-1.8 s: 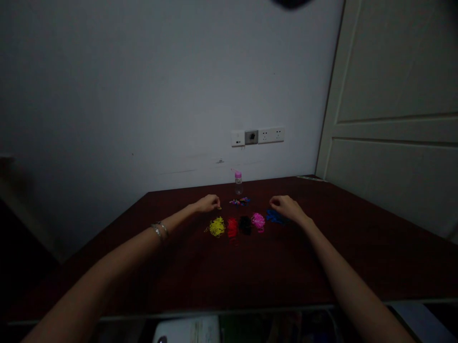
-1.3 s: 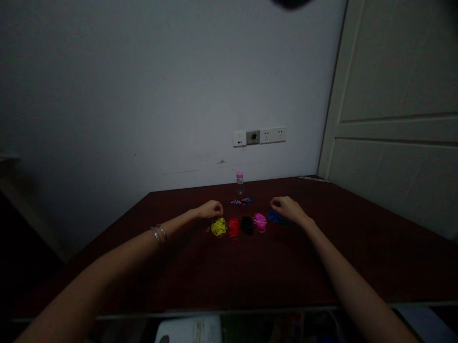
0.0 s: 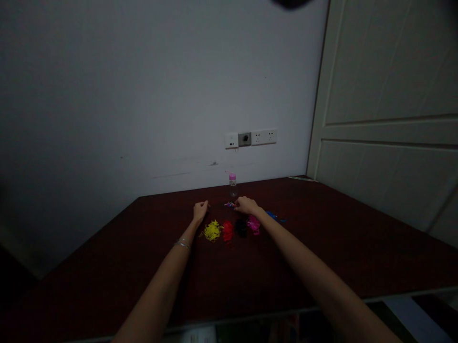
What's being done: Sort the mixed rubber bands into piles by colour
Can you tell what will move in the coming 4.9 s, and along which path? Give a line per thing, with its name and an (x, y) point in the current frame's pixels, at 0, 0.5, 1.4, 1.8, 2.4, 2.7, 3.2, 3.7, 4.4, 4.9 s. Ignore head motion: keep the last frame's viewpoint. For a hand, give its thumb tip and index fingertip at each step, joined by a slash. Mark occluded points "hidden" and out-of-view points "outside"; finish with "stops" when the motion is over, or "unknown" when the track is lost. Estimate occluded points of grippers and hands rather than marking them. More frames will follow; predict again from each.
blue rubber band: hidden (232, 206) (263, 212) (268, 212) hidden hidden hidden hidden hidden hidden
pink rubber band: hidden hidden hidden hidden hidden (226, 205) (226, 204) (227, 186) (256, 214) (253, 217)
left hand: (207, 201)/(210, 207) (207, 202)/(210, 208) (208, 201)/(211, 207) (208, 202)/(211, 208) (217, 206)/(218, 205) (223, 207)/(223, 204) (224, 205)/(225, 206) (225, 187)/(227, 190) (252, 214)/(253, 214) (251, 214)/(253, 215)
right hand: (236, 210)/(237, 209) (234, 209)/(234, 209) (263, 210)/(263, 212) (270, 209)/(270, 211) (277, 202)/(273, 201) stops

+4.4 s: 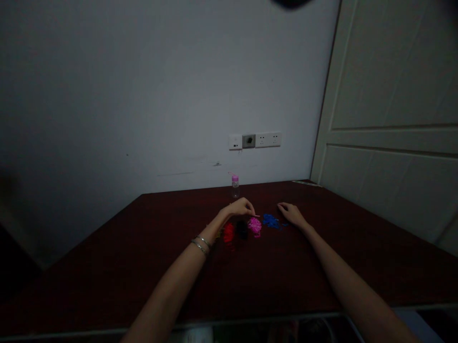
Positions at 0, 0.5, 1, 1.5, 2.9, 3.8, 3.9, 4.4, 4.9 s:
blue rubber band: hidden hidden hidden hidden (244, 195) (257, 196) (263, 204) hidden hidden
left hand: (253, 216)/(254, 217) (252, 216)/(254, 217) (216, 200)/(217, 209) (215, 201)/(216, 210) (215, 202)/(216, 211) (216, 203)/(217, 211) (216, 203)/(217, 211) (221, 208)/(221, 209) (233, 207)/(229, 207)
right hand: (279, 206)/(275, 205) (279, 205)/(275, 205) (279, 206)/(275, 205) (258, 205)/(256, 204) (248, 195)/(247, 197) (262, 198)/(260, 199) (267, 205)/(266, 206) (278, 218)/(275, 217) (278, 216)/(275, 216)

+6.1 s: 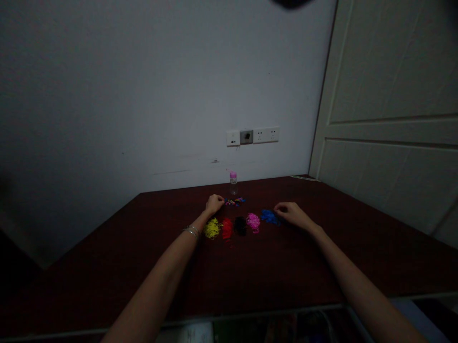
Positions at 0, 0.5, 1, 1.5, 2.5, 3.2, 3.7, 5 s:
blue rubber band: (225, 201) (234, 186) (264, 215) hidden hidden hidden hidden hidden
blue rubber band: hidden hidden hidden hidden hidden (245, 200) (242, 189) hidden
left hand: (223, 202)/(225, 202) (232, 186)/(233, 187) (259, 214)/(263, 215) (249, 200)/(247, 205) (207, 200)/(207, 206) (207, 201)/(207, 207) (206, 201)/(207, 207) (213, 205)/(213, 206)
right hand: (277, 211)/(274, 212) (277, 211)/(274, 211) (281, 209)/(278, 209) (280, 209)/(277, 208) (252, 202)/(247, 198) (248, 199)/(247, 201) (243, 190)/(242, 190) (273, 210)/(271, 211)

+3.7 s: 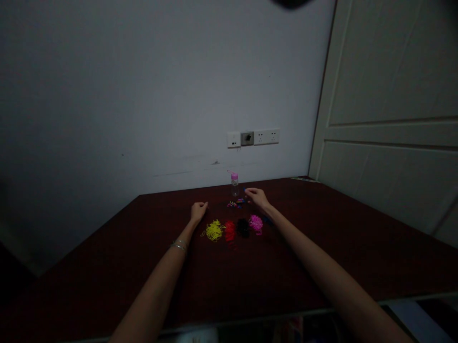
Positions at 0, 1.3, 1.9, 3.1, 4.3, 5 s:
pink rubber band: hidden hidden (229, 205) (240, 194) hidden hidden
left hand: (207, 203)/(208, 209) (214, 206)/(214, 208) (228, 206)/(226, 207) (239, 194)/(238, 197) (212, 199)/(214, 205) (211, 200)/(214, 206)
right hand: (245, 191)/(244, 192) (275, 212)/(273, 212) (277, 211)/(274, 212) (278, 211)/(275, 212) (268, 207)/(265, 207) (243, 206)/(243, 207)

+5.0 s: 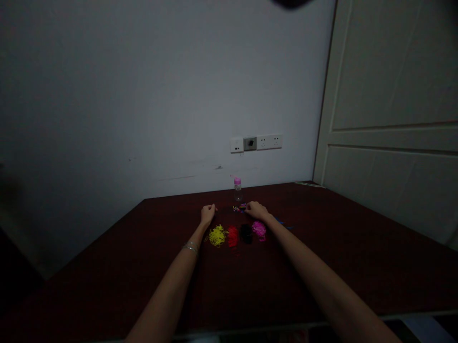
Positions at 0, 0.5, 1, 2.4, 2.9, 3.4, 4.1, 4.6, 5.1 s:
black rubber band: hidden hidden (241, 207) (244, 221) hidden hidden hidden hidden hidden
blue rubber band: hidden hidden hidden hidden hidden hidden (235, 210) (232, 192) (258, 202)
left hand: (214, 205)/(217, 211) (213, 205)/(217, 211) (214, 205)/(217, 211) (214, 206)/(218, 212) (216, 207)/(218, 212) (234, 210)/(232, 210) (234, 211)/(234, 213) (231, 192)/(232, 193) (256, 205)/(258, 205)
right hand: (246, 212)/(246, 212) (246, 212)/(245, 209) (247, 213)/(244, 213) (248, 221)/(243, 221) (261, 204)/(257, 203) (281, 203)/(277, 201) stops

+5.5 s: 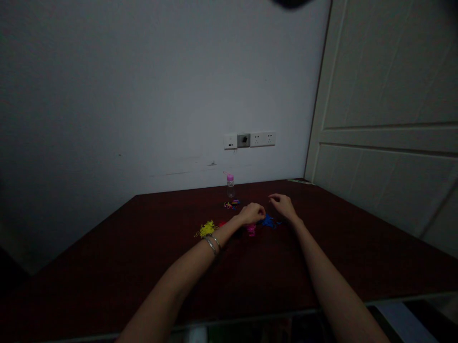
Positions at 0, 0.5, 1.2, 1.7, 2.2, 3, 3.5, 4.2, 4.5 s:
blue rubber band: hidden hidden hidden hidden (235, 202) (240, 188) (266, 211) hidden hidden
left hand: (262, 217)/(265, 217) (225, 201)/(224, 204) (204, 203)/(203, 207) (204, 204)/(204, 208) (204, 204)/(204, 209) (204, 203)/(203, 209) (204, 203)/(204, 209) (220, 208)/(220, 208) (230, 208)/(227, 210)
right hand: (271, 199)/(268, 198) (271, 199)/(267, 198) (241, 210)/(238, 210) (236, 209)/(237, 210) (237, 205)/(237, 206) (243, 193)/(241, 193) (269, 209)/(268, 210) (274, 211)/(273, 212) (273, 212)/(272, 212)

